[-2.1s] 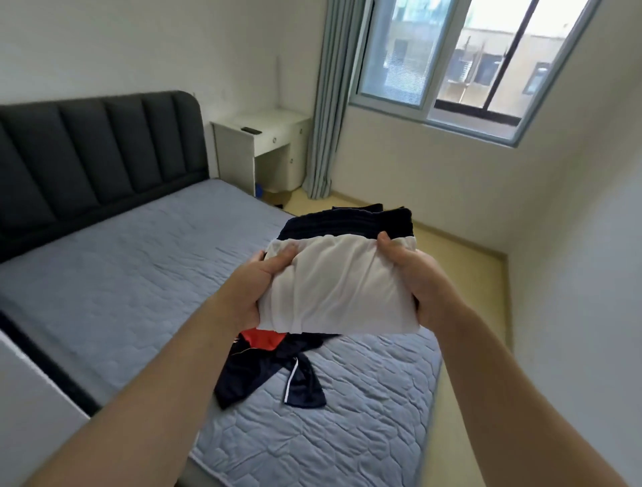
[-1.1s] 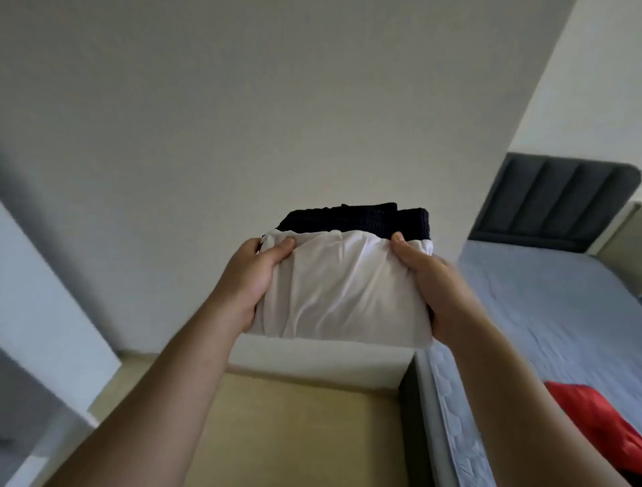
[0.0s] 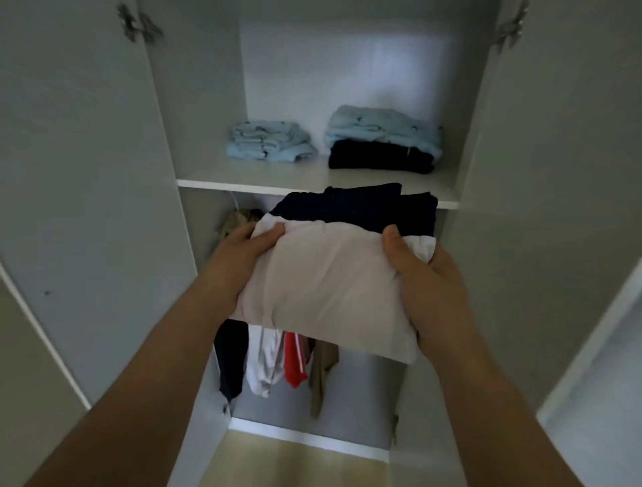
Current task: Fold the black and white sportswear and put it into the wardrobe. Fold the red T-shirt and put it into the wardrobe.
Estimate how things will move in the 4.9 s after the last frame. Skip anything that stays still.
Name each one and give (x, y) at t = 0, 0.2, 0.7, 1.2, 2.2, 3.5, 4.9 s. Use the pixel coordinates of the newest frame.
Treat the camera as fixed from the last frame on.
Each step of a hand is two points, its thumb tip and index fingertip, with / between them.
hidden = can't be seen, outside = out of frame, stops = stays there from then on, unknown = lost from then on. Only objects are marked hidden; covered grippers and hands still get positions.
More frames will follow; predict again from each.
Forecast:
folded black and white sportswear: (336, 269) (290, 222) (249, 153) (243, 159) (243, 154) hidden hidden
left hand: (289, 222)/(284, 221) (251, 189)/(250, 192) (222, 127)/(217, 136) (224, 142)/(214, 137) (231, 142)/(231, 142) (349, 174)/(361, 171) unknown
right hand: (387, 227)/(381, 240) (325, 183)/(325, 198) (268, 123)/(279, 140) (256, 136)/(268, 125) (253, 141)/(258, 152) (361, 184)/(379, 173) unknown

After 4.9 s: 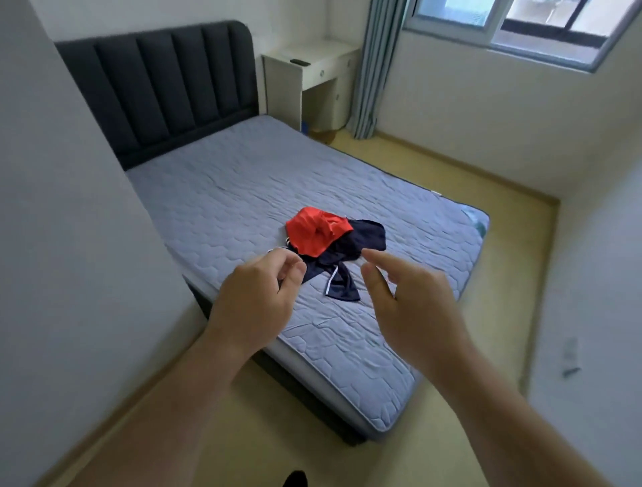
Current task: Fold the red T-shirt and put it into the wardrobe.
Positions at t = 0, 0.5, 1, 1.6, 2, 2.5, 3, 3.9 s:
red polo T-shirt: (316, 230) (316, 230) (316, 230) (317, 227) (331, 213) (376, 220) (403, 222) (402, 197)
left hand: (298, 265)/(298, 268) (370, 209)/(370, 213) (354, 228)/(352, 228) (341, 239)/(332, 232) (342, 216)/(342, 212) (383, 152)/(387, 143) (399, 124)/(415, 115) (376, 95)/(396, 87)
right hand: (364, 269)/(358, 253) (416, 193)/(408, 194) (388, 215)/(385, 217) (386, 240)/(383, 241) (385, 223)/(383, 225) (377, 180)/(384, 178) (402, 159)/(405, 165) (412, 176)/(423, 169)

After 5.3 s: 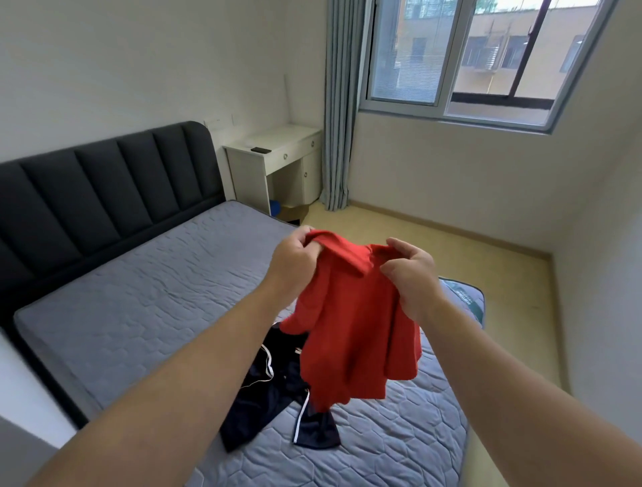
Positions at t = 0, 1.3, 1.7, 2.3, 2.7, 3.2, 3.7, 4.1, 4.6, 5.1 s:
red polo T-shirt: (353, 316) (340, 350) (307, 324) (326, 360) (327, 341) (326, 312) (300, 322) (302, 321) (339, 325) (356, 355)
left hand: (320, 240)/(327, 246) (300, 218)/(306, 235) (310, 253)/(308, 233) (320, 289)/(330, 273) (333, 271)/(331, 267) (310, 230)/(312, 237) (321, 236)/(327, 231) (277, 230)/(281, 232) (264, 252)/(279, 255) (277, 295)/(282, 291)
right hand: (382, 276)/(383, 244) (349, 310)/(321, 300) (336, 308)/(331, 285) (312, 270)/(323, 265) (342, 341)/(334, 323) (349, 260)/(358, 261) (324, 311)/(330, 312) (361, 247)/(362, 259) (375, 321)/(365, 310) (389, 316)/(416, 304)

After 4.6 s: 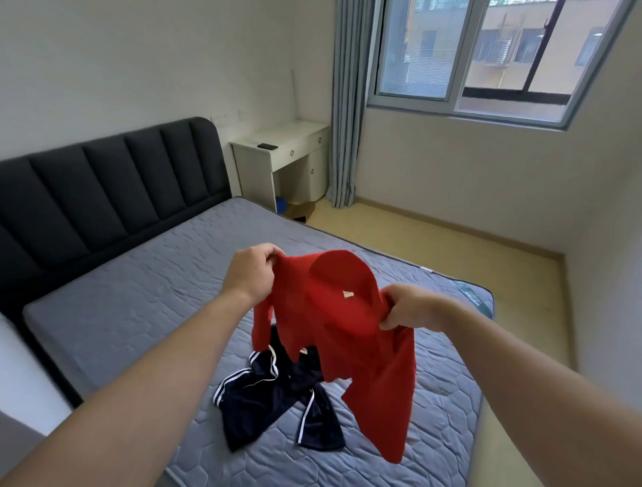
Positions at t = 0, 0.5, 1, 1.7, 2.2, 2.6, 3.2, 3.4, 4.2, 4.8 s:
red polo T-shirt: (346, 331) (363, 363) (355, 447) outside (357, 485) (357, 481) (357, 481) (356, 483) outside outside
left hand: (269, 255)/(284, 257) (282, 298)/(287, 294) (301, 439)/(281, 441) (315, 422)/(312, 421) (327, 401)/(322, 398) (310, 414)/(301, 410) (278, 433)/(272, 429) (285, 446)/(266, 458) outside outside
right hand: (384, 327)/(373, 315) (398, 323)/(427, 311) (427, 478)/(423, 460) (393, 433)/(407, 441) (386, 402)/(387, 401) (391, 419)/(397, 427) (433, 435)/(437, 434) (426, 438)/(442, 434) outside outside

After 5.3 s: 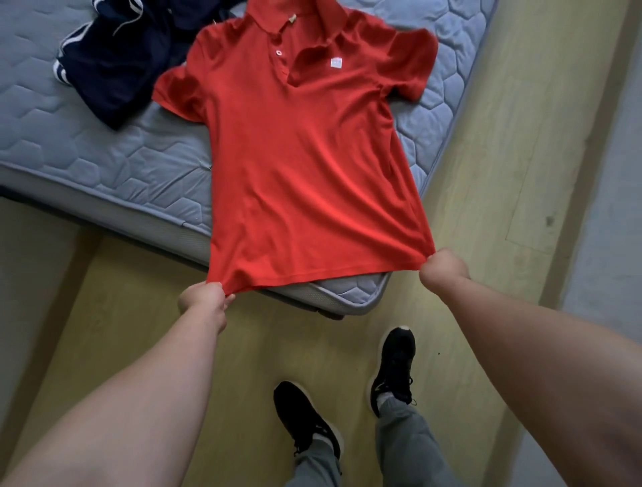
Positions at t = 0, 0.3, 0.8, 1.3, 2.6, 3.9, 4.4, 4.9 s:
red polo T-shirt: (304, 151) (305, 142) (307, 128) (338, 102) (339, 121) (285, 131) (281, 125) (283, 125)
left hand: (223, 286)/(218, 280) (223, 248)/(219, 245) (396, 99)/(381, 88) (421, 39)/(408, 42) (362, 37)/(365, 30) (161, 102)/(168, 100) (157, 69)/(188, 90) (176, 94)/(177, 81)
right hand: (433, 260)/(434, 265) (416, 192)/(418, 193) (393, 164)/(400, 169) (421, 160)/(419, 168) (373, 106)/(357, 70) (208, 107)/(219, 85) (222, 117)/(221, 87) (228, 126)/(220, 64)

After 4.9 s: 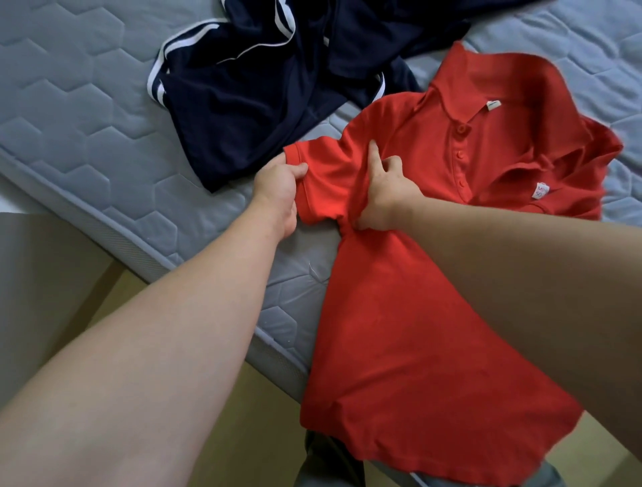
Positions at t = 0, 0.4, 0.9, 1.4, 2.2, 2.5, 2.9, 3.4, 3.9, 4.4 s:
red polo T-shirt: (441, 266) (440, 265) (473, 269) (479, 270) (477, 265) (466, 269) (483, 271) (509, 334) (458, 385) (461, 384)
left hand: (307, 175)/(313, 154) (312, 187)/(285, 143) (414, 216)/(426, 176) (439, 125)/(426, 107) (418, 119)/(409, 79) (393, 120)/(375, 95) (410, 110)/(398, 108) (390, 219)/(406, 192) (333, 447)/(344, 426) (387, 440)/(397, 415)
right hand: (358, 226)/(374, 140) (354, 231)/(368, 141) (513, 169)/(499, 145) (556, 131)/(567, 137) (571, 128)/(589, 82) (581, 125)/(588, 110) (608, 119)/(617, 122) outside outside/(533, 455) (527, 485)/(518, 455)

